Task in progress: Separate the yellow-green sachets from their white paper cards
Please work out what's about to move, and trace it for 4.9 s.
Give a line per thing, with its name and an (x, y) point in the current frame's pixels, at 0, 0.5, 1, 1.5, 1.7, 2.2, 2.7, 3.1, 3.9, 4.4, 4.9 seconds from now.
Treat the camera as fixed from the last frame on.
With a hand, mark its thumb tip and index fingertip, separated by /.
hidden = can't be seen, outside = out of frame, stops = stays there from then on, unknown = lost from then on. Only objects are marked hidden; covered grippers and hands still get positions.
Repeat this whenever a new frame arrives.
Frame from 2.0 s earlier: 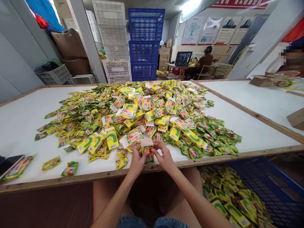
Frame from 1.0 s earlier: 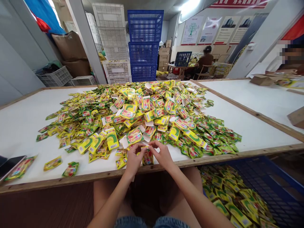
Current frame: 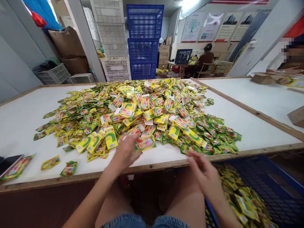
yellow-green small carton: (144, 143) (131, 162) (124, 153) (137, 154) (136, 154) (136, 155) (136, 155) (141, 155) (146, 153) stops
bunch of yellow-green sachets: hidden hidden hidden (156, 152) (156, 152) (158, 151) (155, 151) (154, 151) (156, 139) (148, 143) (147, 148)
left hand: (141, 153)/(141, 136) (134, 156)/(134, 148) (127, 146)/(125, 142) (139, 147)/(140, 143) (139, 148)/(139, 143) (139, 148)/(140, 143) (139, 148)/(140, 143) (147, 151)/(148, 148) (154, 153)/(154, 152) (155, 154)/(155, 153) (154, 152)/(153, 147)
right hand: (191, 160)/(190, 153) (143, 160)/(142, 161) (139, 154)/(133, 149) (158, 141)/(155, 135) (161, 137)/(159, 136) (160, 147)/(161, 145) (161, 152)/(162, 146) (154, 153)/(157, 147) (159, 140)/(157, 137) (153, 143)/(147, 138) (150, 149)/(149, 148)

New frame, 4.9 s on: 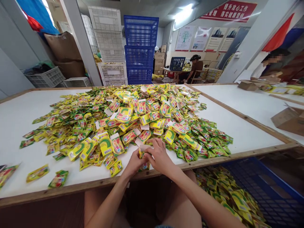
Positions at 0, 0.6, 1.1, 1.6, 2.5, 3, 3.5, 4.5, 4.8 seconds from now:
yellow-green small carton: (144, 160) (144, 161) (143, 161) (143, 162) (234, 184) hidden hidden hidden hidden
yellow-green small carton: (117, 144) (117, 144) (117, 144) (117, 144) (119, 143) (95, 148) (105, 152) (140, 155) (133, 155)
bunch of yellow-green sachets: (114, 166) (114, 166) (114, 166) (114, 166) (114, 166) (113, 167) (139, 161) (155, 159) (155, 159)
left hand: (151, 158)/(149, 152) (144, 158)/(138, 148) (140, 159)/(141, 154) (141, 155)/(141, 154) (124, 145)/(113, 137) (91, 150)/(92, 144) (103, 155)/(103, 150) (142, 156)/(144, 151) (136, 154)/(137, 150)
right hand: (146, 154)/(145, 153) (150, 155)/(148, 152) (147, 156)/(144, 153) (146, 154)/(144, 152) (225, 170)/(222, 164) (120, 167)/(118, 160) (141, 163)/(135, 158) (153, 142)/(152, 140) (153, 144)/(154, 139)

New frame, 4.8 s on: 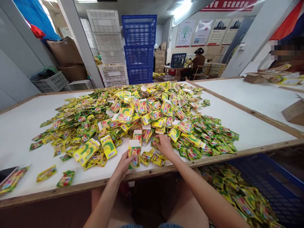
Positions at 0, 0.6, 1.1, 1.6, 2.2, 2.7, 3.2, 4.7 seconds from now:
yellow-green small carton: (134, 155) (142, 158) (141, 159) (134, 156) (138, 156) (140, 161) (139, 162) (142, 160)
bunch of yellow-green sachets: (155, 158) (155, 158) (156, 158) (149, 162) (153, 152) (139, 153) (138, 154) hidden
left hand: (138, 153)/(139, 149) (146, 158)/(148, 155) (144, 162)/(146, 157) (142, 161)/(142, 155) (146, 157)/(145, 155) (149, 162)/(148, 160) (148, 161)/(148, 161) (142, 156)/(138, 151)
right hand: (155, 143)/(155, 138) (163, 142)/(161, 143) (158, 150)/(156, 150) (149, 165)/(150, 160) (153, 149)/(153, 146) (143, 149)/(138, 150) (144, 150)/(139, 148) (148, 155)/(147, 150)

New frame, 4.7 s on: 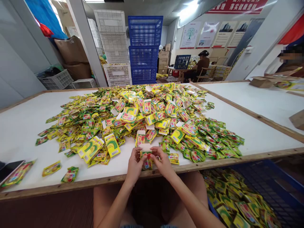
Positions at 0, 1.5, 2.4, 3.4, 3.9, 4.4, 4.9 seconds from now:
yellow-green small carton: (147, 160) (172, 161) hidden hidden hidden hidden hidden
yellow-green small carton: (141, 139) (141, 139) (129, 149) (136, 160) (137, 162) stops
bunch of yellow-green sachets: (173, 158) (173, 158) (173, 158) (153, 162) (140, 147) (134, 150) (134, 153)
left hand: (146, 156)/(142, 150) (141, 158)/(139, 149) (134, 149)/(130, 146) (143, 156)/(142, 156) (145, 159)/(144, 159) (144, 160)/(142, 160) (144, 160)/(142, 157)
right hand: (152, 155)/(151, 150) (178, 157)/(175, 155) (165, 148)/(162, 141) (152, 165)/(151, 157) (140, 148)/(141, 144) (134, 152)/(133, 149) (137, 151)/(136, 152)

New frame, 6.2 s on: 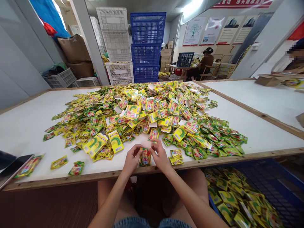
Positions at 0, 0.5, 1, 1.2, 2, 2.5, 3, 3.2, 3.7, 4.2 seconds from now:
yellow-green small carton: (145, 157) (145, 159) (145, 159) (152, 157) hidden hidden hidden hidden hidden hidden
yellow-green small carton: (153, 136) (153, 136) (153, 136) (153, 136) (138, 144) (139, 154) (134, 153) (132, 152) (134, 155) (134, 157)
left hand: (143, 150)/(144, 148) (143, 151)/(143, 148) (143, 152)/(144, 150) (141, 153)/(141, 146) (136, 141)/(131, 135) (142, 151)/(140, 146) (135, 147)/(134, 144) (134, 145)/(132, 143) (137, 146)/(138, 144) (137, 146)/(138, 144)
right hand: (150, 148)/(148, 144) (146, 149)/(145, 149) (147, 152)/(145, 151) (158, 151)/(154, 149) (172, 159)/(169, 154) (148, 135)/(150, 127) (159, 153)/(155, 149) (153, 145)/(156, 143) (158, 137)/(158, 139) (148, 143)/(150, 140)

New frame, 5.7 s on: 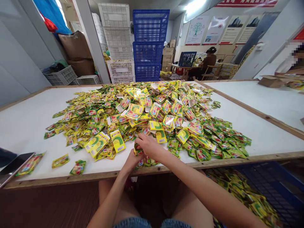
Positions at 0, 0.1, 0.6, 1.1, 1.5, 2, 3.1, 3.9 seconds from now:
yellow-green small carton: (118, 141) (118, 141) (118, 141) (118, 141) (118, 141) (118, 141) (122, 137) (131, 151)
yellow sachet: hidden hidden hidden (174, 161) (174, 161) (174, 161) (174, 161) (167, 154)
left hand: (148, 155)/(146, 153) (148, 155)/(145, 153) (148, 154)/(148, 153) (144, 152)/(138, 143) (141, 150)/(140, 151) (141, 150)/(141, 148) (127, 145)/(116, 135) (137, 153)/(137, 148)
right hand: (140, 145)/(139, 146) (138, 145)/(137, 145) (145, 145)/(141, 142) (147, 149)/(147, 146) (145, 150)/(143, 151) (145, 149)/(143, 149) (189, 162)/(187, 159) (167, 155)/(166, 154)

